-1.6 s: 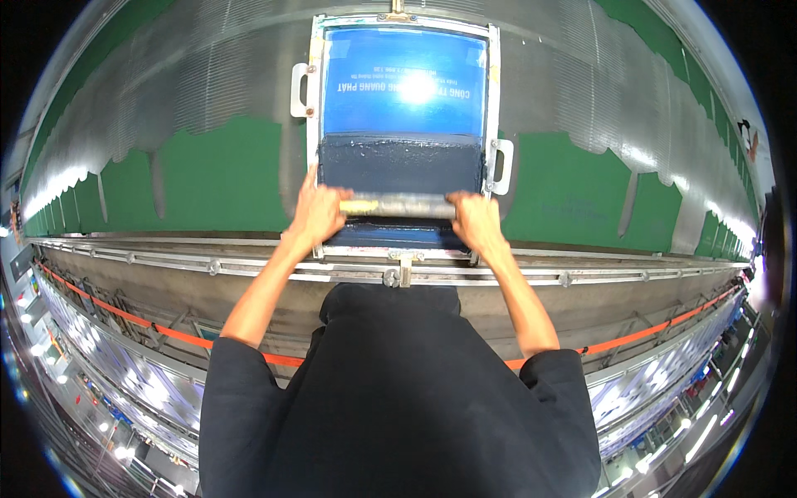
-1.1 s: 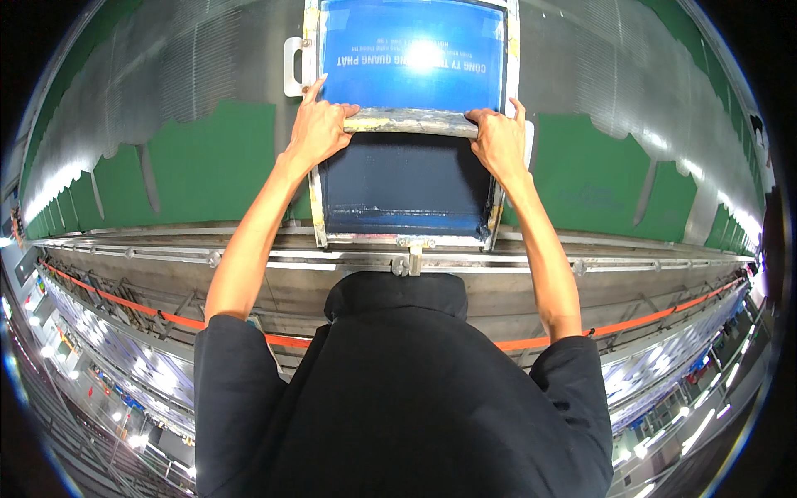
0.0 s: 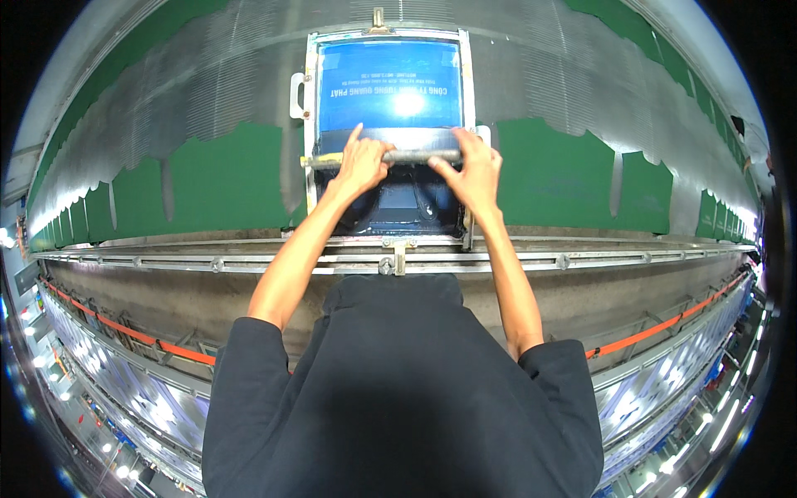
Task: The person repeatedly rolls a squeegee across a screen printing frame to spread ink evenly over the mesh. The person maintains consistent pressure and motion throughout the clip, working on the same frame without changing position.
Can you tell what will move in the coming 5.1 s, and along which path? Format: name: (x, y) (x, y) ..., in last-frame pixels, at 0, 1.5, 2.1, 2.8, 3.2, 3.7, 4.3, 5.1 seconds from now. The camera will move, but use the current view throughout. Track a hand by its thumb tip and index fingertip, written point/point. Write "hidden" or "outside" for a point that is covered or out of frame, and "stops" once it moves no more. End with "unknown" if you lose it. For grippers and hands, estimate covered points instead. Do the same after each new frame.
squeegee with yellow tape: (389, 157) (384, 217) (374, 219) (375, 162) (372, 213) (376, 202) (376, 138) (374, 231)
blue screen printing frame: (390, 128) (375, 133) stops
left hand: (381, 163)/(394, 153) (376, 220)/(389, 208) (327, 222)/(333, 209) (323, 172)/(334, 156) (330, 217)/(330, 206) (372, 207)/(370, 194) (367, 143)/(373, 135) (355, 248)/(369, 226)
right hand: (439, 161)/(459, 136) (471, 124)/(471, 130) (425, 220)/(417, 208) (429, 165)/(417, 159) (417, 218)/(416, 207) (380, 191)/(385, 186) (460, 136)/(461, 141) (471, 118)/(469, 131)

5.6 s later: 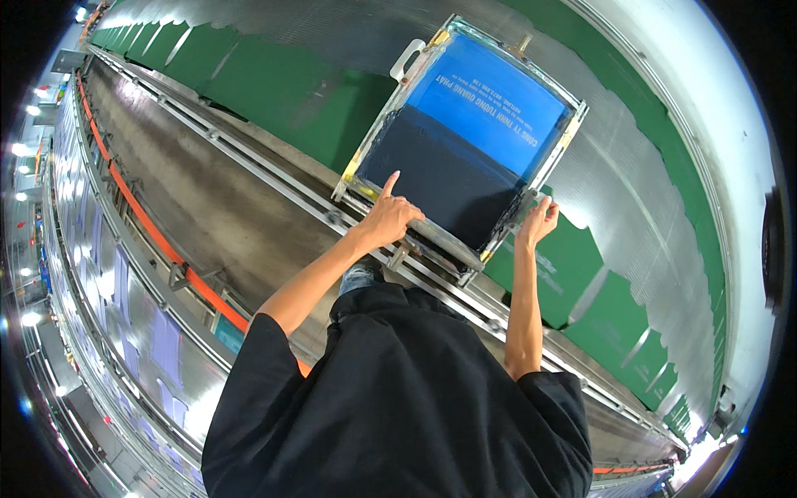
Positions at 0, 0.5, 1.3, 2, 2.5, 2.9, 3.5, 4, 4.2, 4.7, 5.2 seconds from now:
squeegee with yellow tape: (416, 223) (421, 224) (413, 219) (464, 151) (414, 214) (416, 219) (464, 149) (403, 228) (349, 176) (261, 118) (273, 109)
blue screen printing frame: (458, 143) (468, 143) (468, 140) (468, 140) (468, 140) (468, 140) (468, 140) (469, 129) (405, 87) (310, 52) (303, 52)
left hand: (399, 220)/(419, 220) (407, 223)/(426, 224) (366, 196)/(381, 184) (419, 126)/(428, 119) (366, 187)/(385, 178) (402, 224)/(423, 209) (449, 148)/(466, 148) (373, 223)/(400, 218) (322, 174)/(348, 168) (245, 123)/(262, 115) (243, 106)/(255, 96)
right hand: (548, 196)/(540, 205) (557, 198)/(551, 204) (448, 249)/(472, 225) (504, 184)/(508, 177) (467, 251)/(464, 237) (434, 249)/(436, 223) (548, 193)/(553, 202) (563, 179)/(553, 189) (499, 138)/(489, 145) (387, 75)/(388, 86) (312, 82)/(348, 75)

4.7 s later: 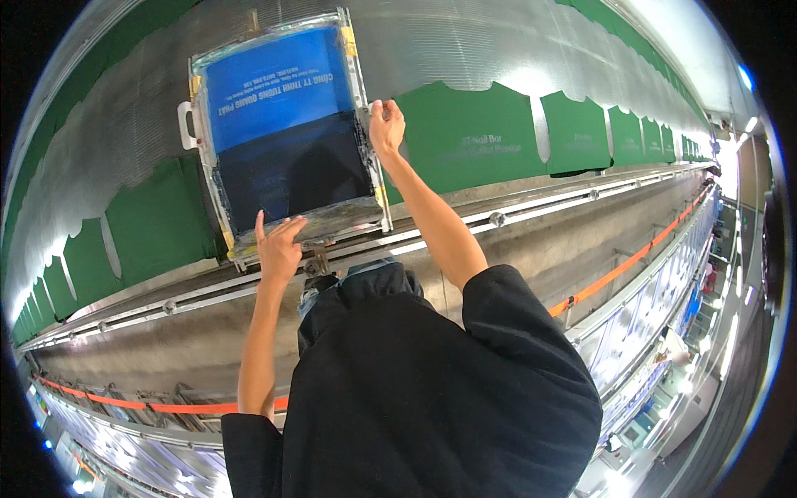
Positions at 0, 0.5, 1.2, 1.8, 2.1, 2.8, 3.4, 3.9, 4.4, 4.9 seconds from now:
squeegee with yellow tape: (305, 225) (303, 209) (286, 146) (299, 201) (308, 225) (287, 177) (304, 235) (199, 265) (171, 273) (171, 279)
blue screen printing frame: (286, 134) (281, 139) (281, 139) (281, 139) (281, 139) (281, 139) (282, 136) (176, 177) (154, 192) (149, 195)
left hand: (294, 243)/(304, 222) (269, 233)/(269, 216) (245, 166)/(250, 155) (253, 222)/(261, 204) (264, 250)/(268, 234) (289, 188)/(283, 169) (287, 253)/(295, 228) (190, 277)/(195, 258) (166, 282)/(167, 267) (147, 294)/(146, 277)
right hand: (377, 102)/(378, 111) (338, 155)/(359, 126) (336, 139)/(337, 130) (356, 187)/(344, 179) (354, 221)/(351, 207) (323, 135)/(332, 126) (381, 88)/(380, 106) (252, 135)/(255, 146) (212, 151)/(221, 158) (195, 279)/(195, 261)

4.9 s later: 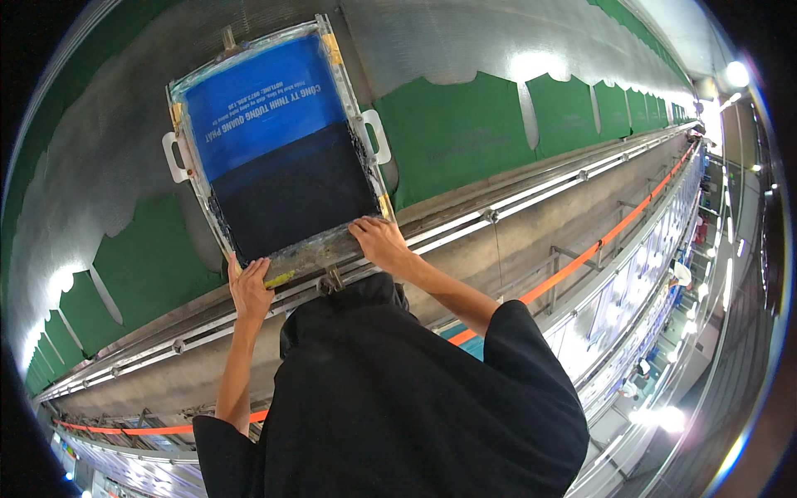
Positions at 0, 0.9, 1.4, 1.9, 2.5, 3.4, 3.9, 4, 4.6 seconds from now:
squeegee with yellow tape: (313, 254) (295, 210) (309, 239) (279, 170) (317, 264) (180, 303) (178, 302) (181, 297) (150, 257)
blue screen printing frame: (276, 149) (276, 149) (276, 149) (276, 149) (272, 152) (147, 225) (145, 237) (136, 240) (136, 240)
left hand: (268, 282)/(265, 261) (251, 237)/(251, 216) (302, 252)/(294, 234) (277, 179)/(281, 167) (303, 282)/(308, 257) (178, 308)/(180, 297) (174, 314)/(172, 299) (163, 319)/(159, 303) (136, 276)/(132, 267)
right hand: (354, 246)/(350, 226) (354, 184)/(340, 182) (343, 237)/(327, 220) (331, 148)/(344, 119) (374, 93)/(376, 104) (203, 172)/(213, 174) (192, 186)/(205, 184) (167, 233)/(177, 209) (173, 245)/(174, 235)

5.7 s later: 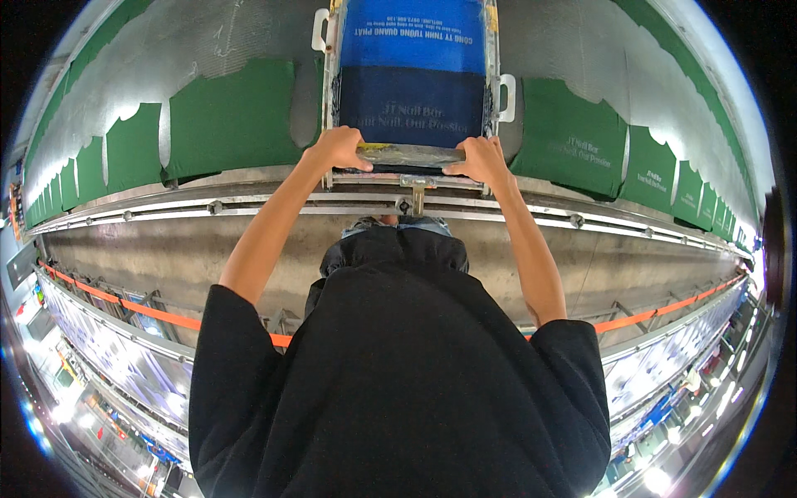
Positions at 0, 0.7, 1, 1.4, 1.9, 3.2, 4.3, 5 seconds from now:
squeegee with yellow tape: (410, 154) (409, 95) (410, 105) (392, 175) (234, 174) (228, 171) (229, 157) (226, 99)
blue screen printing frame: (411, 75) (411, 75) (411, 78) (391, 66) (236, 88) (216, 91) stops
left hand: (368, 167)/(358, 150) (402, 105)/(397, 90) (397, 115)/(409, 100) (365, 189)/(382, 165) (225, 181)/(234, 163) (199, 178)/(202, 166) (203, 171)/(204, 154) (221, 105)/(227, 96)
right hand: (448, 167)/(459, 154) (489, 73)/(501, 69) (511, 76)/(503, 90) (502, 56)/(499, 69) (327, 60)/(326, 72) (267, 163)/(264, 152) (259, 162)/(259, 145) (258, 74)/(287, 61)

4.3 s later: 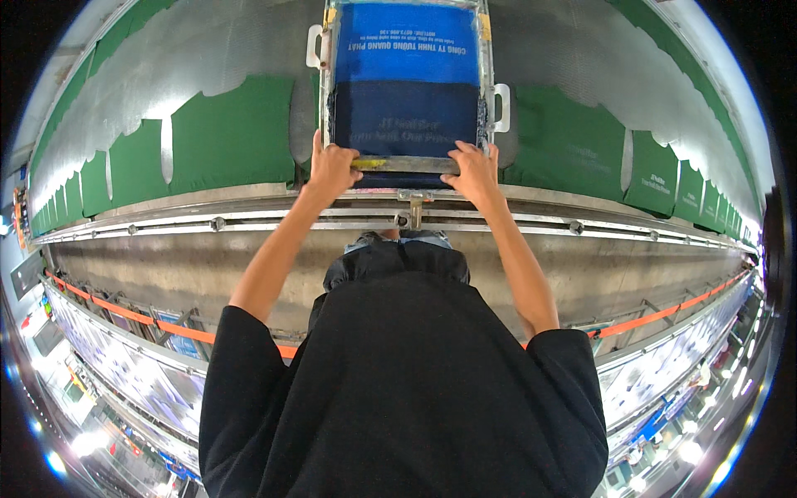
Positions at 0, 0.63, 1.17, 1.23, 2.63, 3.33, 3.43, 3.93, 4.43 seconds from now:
squeegee with yellow tape: (403, 164) (402, 97) (397, 191) (382, 190) (216, 180) (217, 125) (219, 125) (221, 150) (228, 183)
blue screen printing frame: (406, 86) (406, 86) (396, 80) (378, 82) (208, 119) stops
left hand: (360, 177)/(358, 157) (396, 104)/(402, 94) (377, 204)/(396, 181) (368, 202)/(384, 179) (199, 193)/(200, 185) (192, 137)/(194, 129) (193, 138)/(194, 131) (190, 160)/(195, 149) (204, 198)/(203, 185)
right hand: (446, 175)/(446, 157) (483, 85)/(503, 81) (502, 71)/(499, 83) (491, 70)/(488, 82) (237, 180)/(245, 161) (248, 120)/(250, 111) (250, 120)/(251, 112) (261, 144)/(255, 132) (248, 183)/(255, 171)

